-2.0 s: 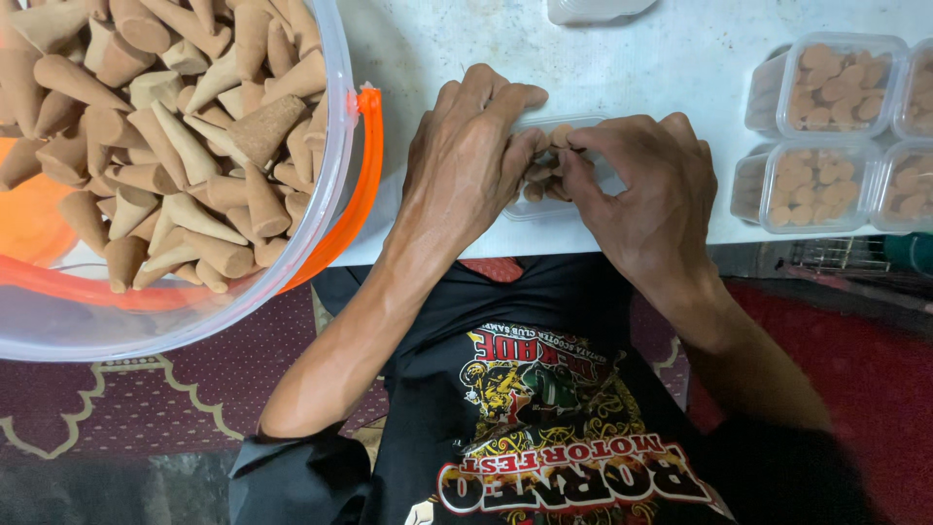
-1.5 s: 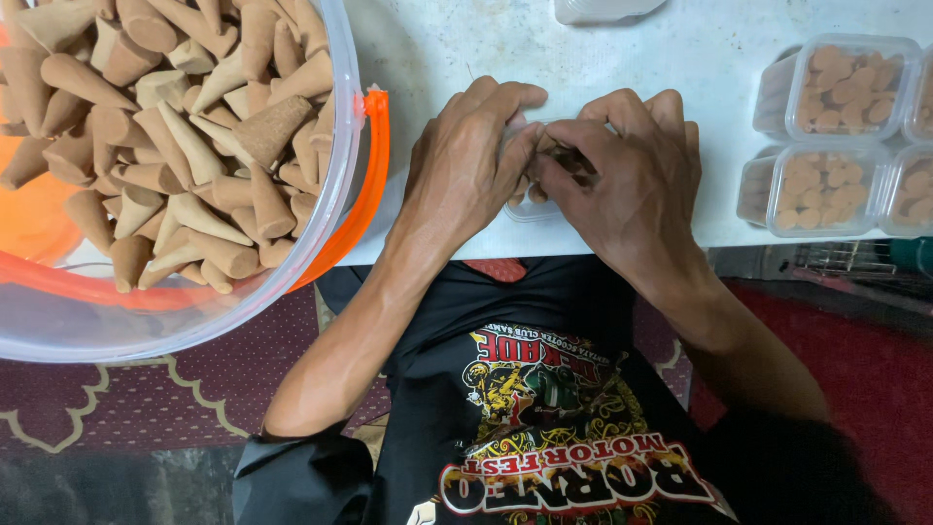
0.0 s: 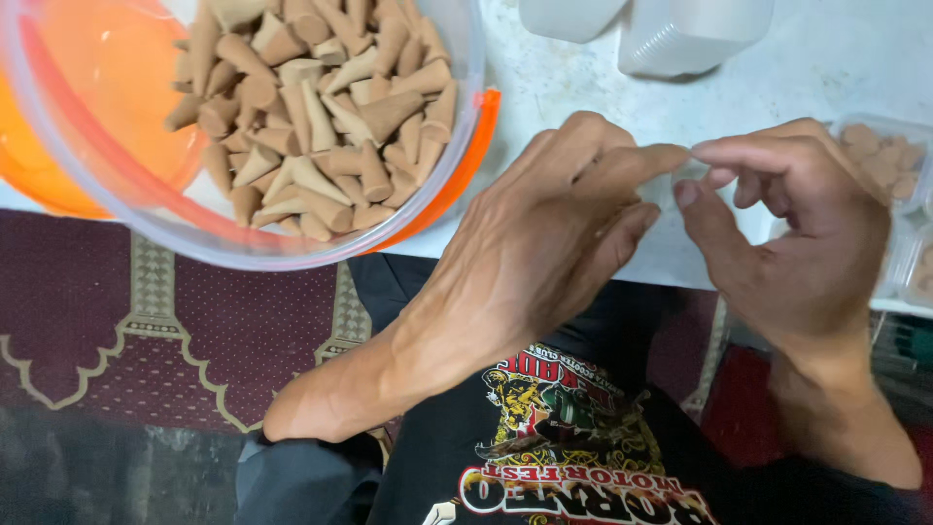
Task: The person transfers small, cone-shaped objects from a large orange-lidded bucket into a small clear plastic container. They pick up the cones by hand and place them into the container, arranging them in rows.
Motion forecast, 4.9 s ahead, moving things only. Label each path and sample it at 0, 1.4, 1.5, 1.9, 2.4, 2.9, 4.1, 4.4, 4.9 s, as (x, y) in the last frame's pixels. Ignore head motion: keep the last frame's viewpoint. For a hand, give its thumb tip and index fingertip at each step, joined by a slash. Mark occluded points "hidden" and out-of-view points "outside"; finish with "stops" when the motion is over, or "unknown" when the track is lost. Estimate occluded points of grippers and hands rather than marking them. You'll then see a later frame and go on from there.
brown incense cone: hidden (273, 91) (352, 104) (670, 123) (683, 176) (657, 185) (629, 200) (626, 199) hidden
left hand: (627, 217)/(710, 150) (103, 46)/outside (160, 66)/outside (586, 165)/(660, 142) (620, 159)/(641, 131) (627, 167)/(642, 134) (612, 166)/(633, 136) (615, 168)/(636, 136) (621, 169)/(626, 142)
right hand: (684, 170)/(703, 153) (278, 84)/(280, 44) (360, 85)/(369, 38) (661, 128)/(722, 107) (682, 182)/(699, 179) (658, 187)/(672, 186) (640, 197)/(656, 191) (638, 198)/(655, 190) (640, 197)/(668, 159)

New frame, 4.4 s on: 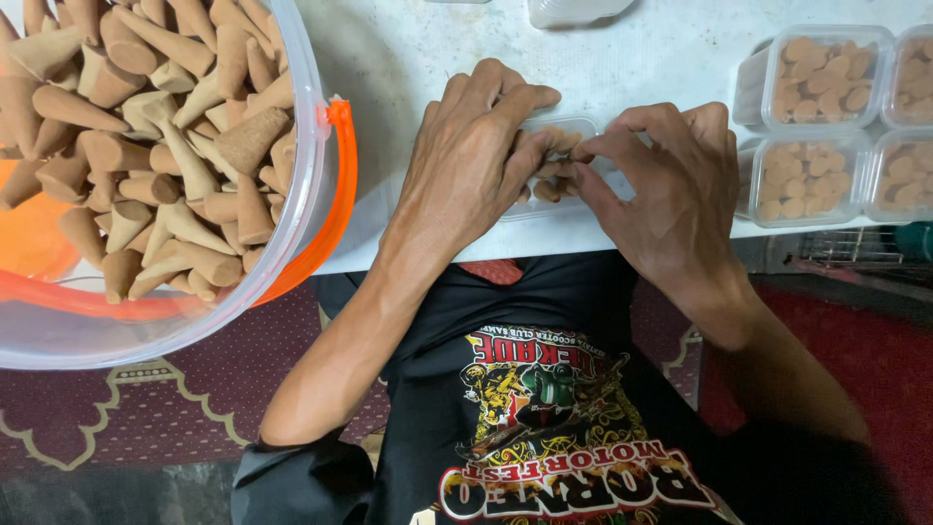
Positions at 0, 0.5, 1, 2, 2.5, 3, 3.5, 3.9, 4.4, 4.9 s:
brown incense cone: hidden hidden hidden hidden hidden hidden (27, 151) (426, 104) (600, 137) (580, 136)
left hand: (536, 139)/(552, 100) (548, 137)/(549, 106) (550, 134)/(547, 110) (566, 175)/(565, 99) outside outside outside (193, 182)/(204, 125) (535, 162)/(545, 146) (556, 151)/(538, 151)
right hand: (574, 164)/(588, 153) (574, 164)/(595, 117) (591, 146)/(598, 115) (618, 116)/(611, 113) (173, 145)/(243, 168) (257, 80)/(227, 76) (25, 157)/(2, 159) (460, 113)/(427, 66) (614, 136)/(598, 130) (591, 136)/(597, 141)

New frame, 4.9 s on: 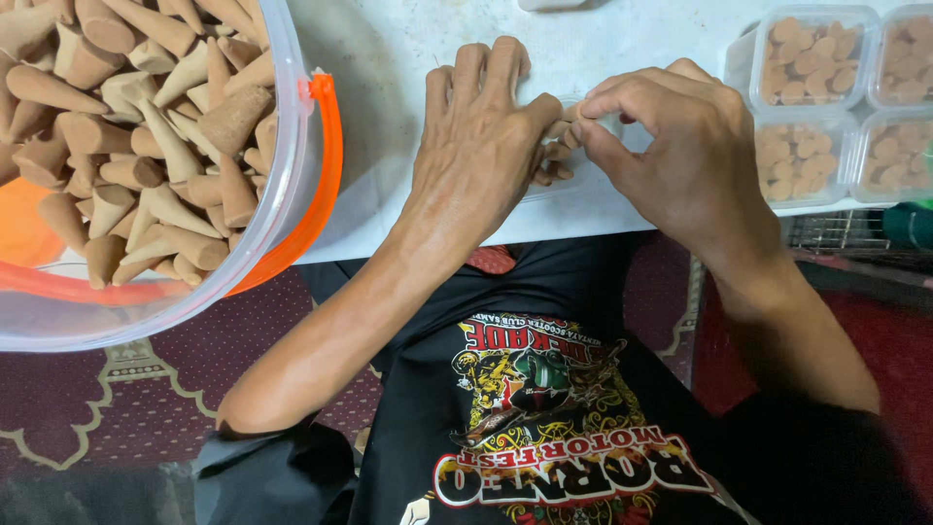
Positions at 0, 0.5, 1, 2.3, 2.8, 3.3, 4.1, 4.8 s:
brown incense cone: (573, 117) (554, 124) (548, 133) hidden hidden hidden hidden hidden
left hand: (550, 133)/(531, 133) (522, 123)/(523, 126) (527, 123)/(527, 130) (534, 114)/(549, 85) (527, 122)/(561, 116) (527, 118)/(558, 100) (470, 201)/(462, 115) outside
right hand: (584, 117)/(590, 122) (576, 115)/(583, 118) (552, 119)/(555, 124) (573, 137)/(560, 71) (567, 133)/(559, 75) (579, 128)/(588, 75) (509, 118)/(512, 110) (141, 70)/(159, 93)

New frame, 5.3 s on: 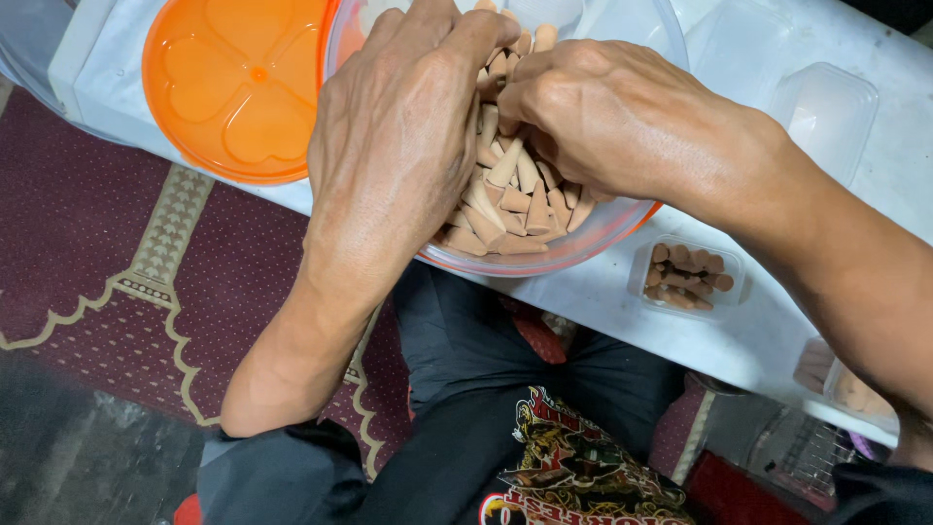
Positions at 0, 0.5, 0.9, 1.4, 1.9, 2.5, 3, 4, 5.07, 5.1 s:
pale beige incense cone: hidden hidden hidden hidden hidden hidden (499, 146) (781, 183) (700, 281) (698, 280)
left hand: (504, 86)/(503, 41) (489, 81)/(505, 46) (498, 90)/(507, 46) (499, 85)/(505, 49) (497, 77)/(510, 41) (454, 64)/(499, 8) (459, 64)/(493, 24) (776, 177)/(856, 116) (670, 275)/(676, 234) (669, 275)/(676, 234)
right hand: (551, 130)/(528, 142) (567, 108)/(551, 115) (578, 129)/(578, 106) (603, 112)/(589, 119) (586, 84)/(616, 108) (583, 114)/(581, 116) (529, 142)/(514, 138) (755, 220)/(823, 102) (690, 294)/(693, 280) (687, 294)/(689, 278)

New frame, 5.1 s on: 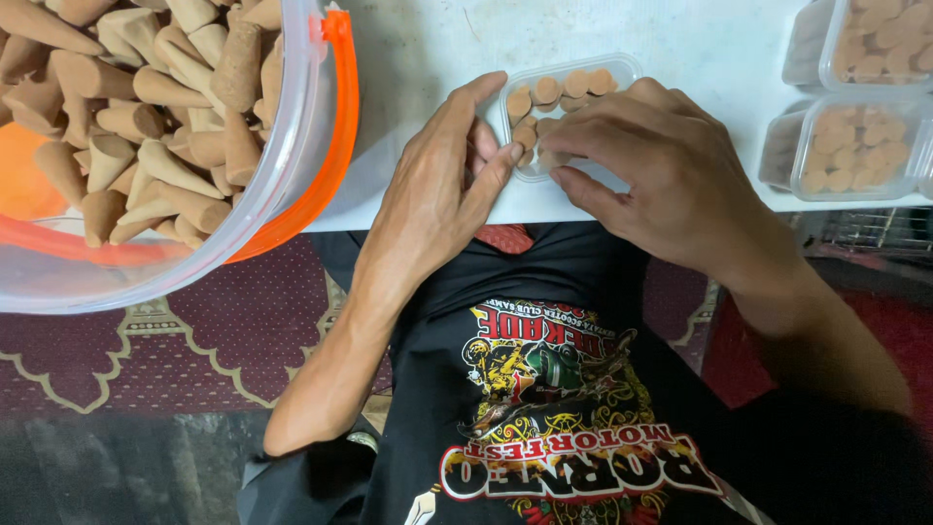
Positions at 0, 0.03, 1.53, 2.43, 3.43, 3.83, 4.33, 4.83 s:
brown incense cone: hidden hidden hidden hidden outside outside outside (626, 43)
left hand: (513, 149)/(506, 82) (514, 149)/(507, 81) (502, 148)/(494, 65) unknown
right hand: (555, 161)/(545, 143) (553, 161)/(540, 142) (614, 114)/(602, 111) (16, 108)/outside (25, 81)/(15, 80) (39, 27)/outside outside (666, 59)/outside

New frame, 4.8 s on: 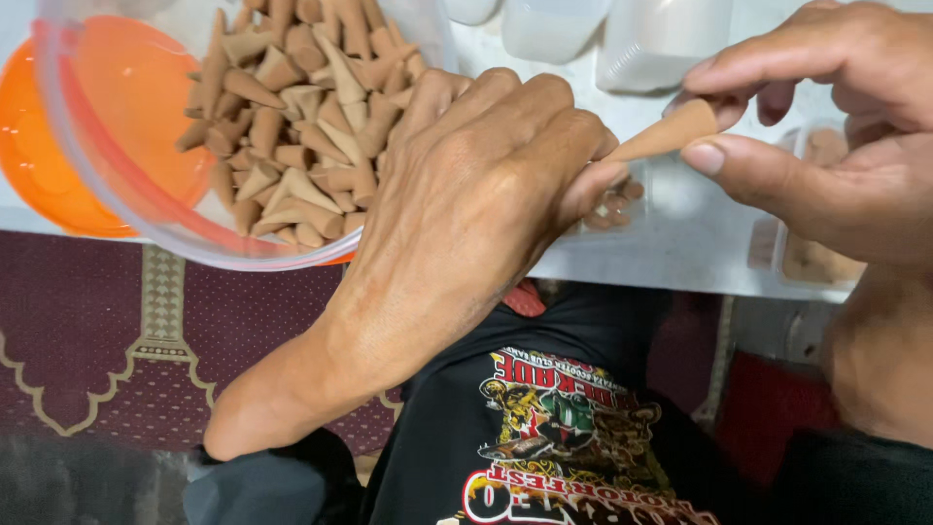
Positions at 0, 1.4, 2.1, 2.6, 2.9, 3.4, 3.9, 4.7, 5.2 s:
brown incense cone: (666, 133) (637, 207) (635, 207) hidden hidden hidden hidden hidden hidden
left hand: (623, 164)/(565, 185) (568, 192)/(584, 160) (573, 197)/(587, 163) (557, 206)/(589, 189) (515, 233)/(586, 206) (257, 144)/(266, 72) (142, 66)/(146, 27) (200, 76)/(212, 96) (143, 104)/(145, 130)
right hand: (692, 144)/(701, 68) (645, 212)/(648, 203) (649, 206)/(652, 208) (640, 237)/(615, 217) (628, 184)/(627, 183) (451, 118)/(397, 123) (287, 93)/(230, 87) (298, 90)/(275, 59) (295, 99)/(274, 69)

